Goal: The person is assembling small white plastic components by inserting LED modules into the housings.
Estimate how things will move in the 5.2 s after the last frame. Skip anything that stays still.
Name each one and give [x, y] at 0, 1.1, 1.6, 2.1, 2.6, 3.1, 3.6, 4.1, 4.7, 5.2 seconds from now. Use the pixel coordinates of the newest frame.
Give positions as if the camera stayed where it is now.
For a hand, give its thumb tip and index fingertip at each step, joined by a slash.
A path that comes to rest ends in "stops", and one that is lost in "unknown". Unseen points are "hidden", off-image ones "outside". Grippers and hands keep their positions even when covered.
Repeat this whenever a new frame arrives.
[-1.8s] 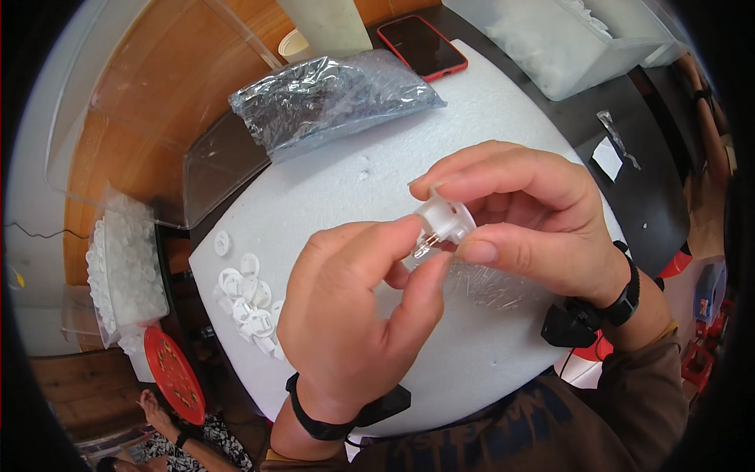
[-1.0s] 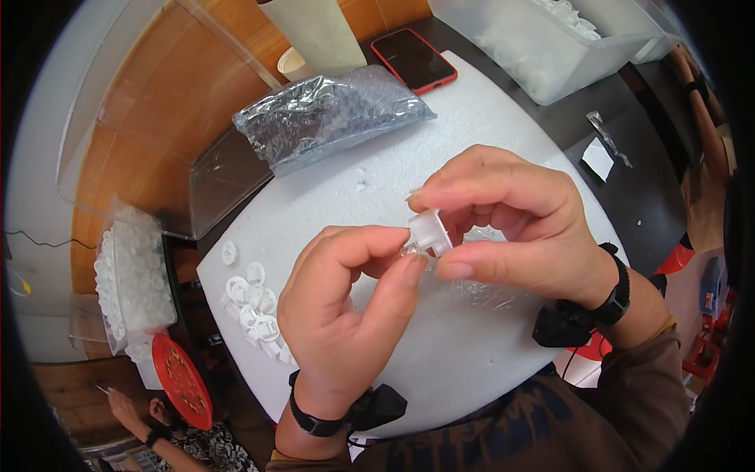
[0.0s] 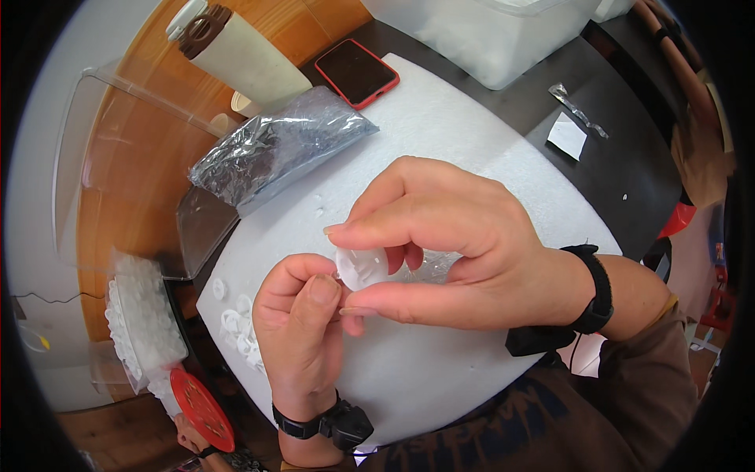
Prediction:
white round plastic housing: hidden hidden hidden [273, 342] [278, 341] [293, 333] [345, 304] [361, 237] [396, 138] [377, 176]
left hand: [318, 272]/[328, 260] [327, 249]/[334, 239] [252, 258]/[248, 250] [228, 298]/[229, 288] [285, 351]/[270, 338] [290, 352]/[275, 328] [350, 326]/[324, 291] [347, 289]/[313, 251] [376, 253]/[374, 235] [393, 251]/[394, 243]

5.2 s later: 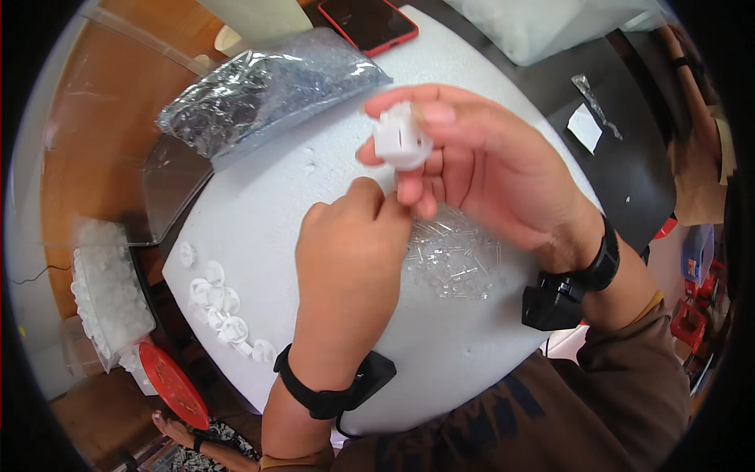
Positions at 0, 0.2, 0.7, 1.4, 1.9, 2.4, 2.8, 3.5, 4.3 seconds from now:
white round plastic housing: [401, 136] [406, 172] [397, 206] [385, 226] [379, 229] [383, 232] [384, 235] [376, 230] [369, 218]
clear LED with metal leads: hidden hidden [333, 261] [347, 259] [345, 259] [371, 256] [369, 259] [363, 262] [365, 252]
left hand: [393, 223]/[396, 215] [400, 231]/[402, 226] [322, 270]/[308, 239] [339, 278]/[324, 247] [346, 274]/[323, 247] [368, 275]/[342, 247] [366, 267]/[340, 249] stops
right hand: [438, 100]/[374, 107] [445, 138]/[360, 138] [439, 205]/[363, 163] [432, 201]/[369, 180] [426, 225]/[357, 189] [425, 255]/[379, 192] [426, 260]/[381, 200] [424, 254]/[394, 201] [412, 250]/[386, 230]

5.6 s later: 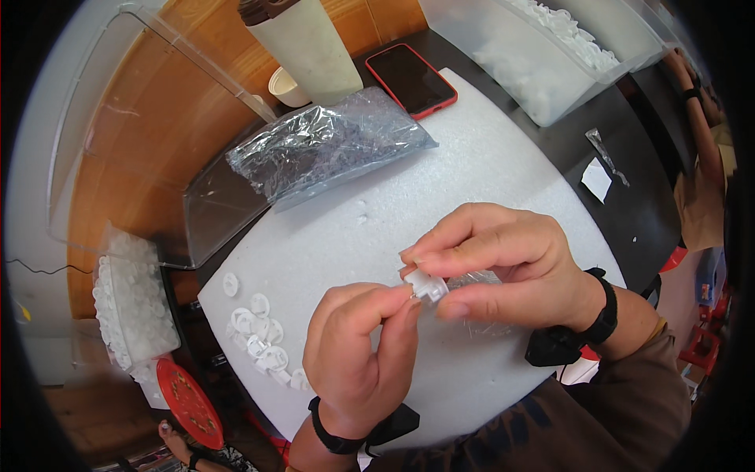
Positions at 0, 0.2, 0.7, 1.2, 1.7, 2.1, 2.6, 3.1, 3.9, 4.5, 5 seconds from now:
white round plastic housing: [427, 283] [424, 280] [424, 282] [436, 319] [401, 375] [580, 182] hidden hidden hidden hidden hidden
clear LED with metal leads: [414, 296] [406, 290] [408, 290] [406, 326] hidden hidden hidden hidden hidden hidden hidden
white round plastic housing: [231, 284] [231, 284] [231, 284] [231, 284] [231, 284] [231, 284] [231, 284] [231, 284] [231, 284] [272, 276] [331, 263]
left hand: [412, 301]/[397, 292] [403, 298]/[390, 280] [401, 300]/[393, 288] [401, 329]/[395, 329] [371, 364]/[400, 362] [565, 177]/[569, 183] [512, 82]/[490, 63] [421, 279]/[423, 263] [422, 286]/[421, 285] [231, 275]/[214, 265] [311, 267]/[324, 229]
right hand: [448, 310]/[428, 275] [449, 303]/[423, 263] [447, 303]/[422, 264] [466, 303]/[418, 281] [474, 151]/[442, 177] [450, 168]/[427, 194] [464, 147]/[448, 168] [490, 142]/[460, 158] [491, 157]/[459, 167] [481, 158]/[454, 170] [476, 179]/[446, 188]

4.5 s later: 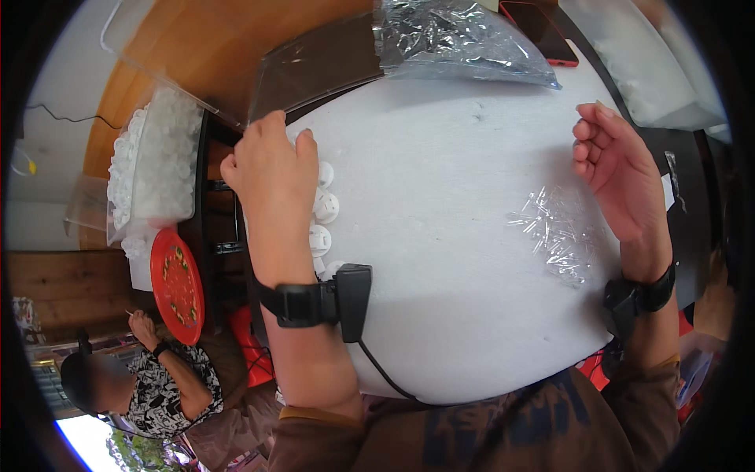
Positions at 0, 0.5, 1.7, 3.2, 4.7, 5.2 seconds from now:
white round plastic housing: [366, 135] [457, 132] [530, 202] [552, 169] [551, 199] [541, 199]
clear LED with metal leads: hidden hidden hidden [530, 196] [523, 190] [546, 208]
left hand: [300, 134]/[282, 120] [452, 116]/[458, 99] [520, 177]/[515, 169] [518, 209]/[513, 185] [504, 196]/[502, 173] [523, 221]/[534, 197]
right hand: [607, 109]/[579, 110] [608, 118]/[576, 117] [571, 191]/[543, 201] [587, 144]/[529, 145] [581, 171]/[529, 162] [571, 181]/[520, 168]

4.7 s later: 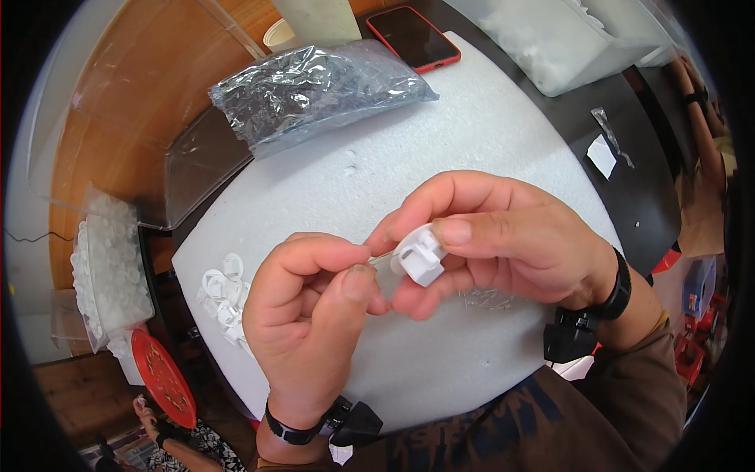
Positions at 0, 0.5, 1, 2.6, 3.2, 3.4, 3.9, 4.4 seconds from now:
white round plastic housing: [420, 254] [417, 251] [415, 239] [423, 255] [428, 251] [428, 250] [424, 244] [422, 239]
clear LED with metal leads: [380, 258] [412, 269] [399, 267] [391, 281] [410, 276] [411, 275] [412, 273] [417, 270]
left hand: [359, 272]/[350, 251] [389, 289]/[390, 266] [378, 280]/[377, 260] [372, 295]/[365, 276] [393, 297]/[379, 276] [394, 297]/[382, 277] [382, 295]/[381, 276] [398, 298]/[394, 279]
right hand: [439, 220]/[383, 223] [437, 228]/[385, 224] [444, 240]/[382, 203] [456, 278]/[409, 218] [448, 285]/[437, 229] [446, 285]/[439, 228] [445, 281]/[445, 239] [452, 263]/[434, 256]

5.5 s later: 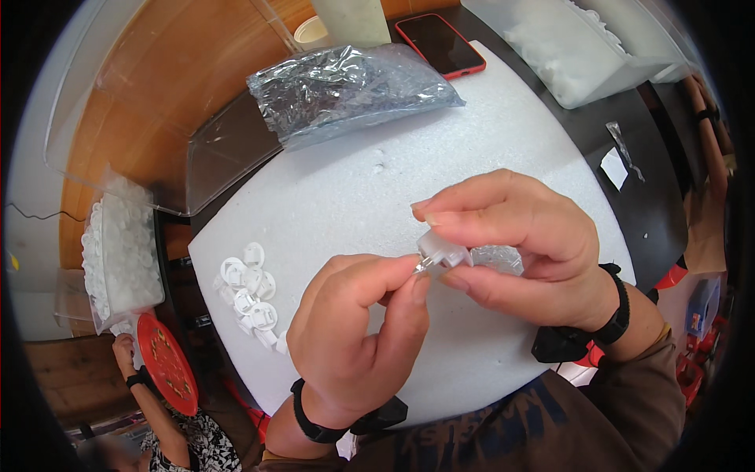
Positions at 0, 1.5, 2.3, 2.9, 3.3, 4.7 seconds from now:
white round plastic housing: [444, 248] [428, 262] [525, 232] hidden hidden hidden
clear LED with metal leads: [422, 264] [390, 268] hidden hidden hidden hidden
left hand: [416, 280]/[404, 263] [389, 278]/[382, 262] [544, 231]/[495, 227] [622, 22]/[591, 10] [460, 296]/[453, 272] [369, 358]/[368, 338]
right hand: [465, 274]/[437, 233] [440, 299]/[428, 243] [449, 115]/[427, 124] [430, 127]/[416, 140] [420, 132]/[412, 141] [535, 168]/[521, 162]

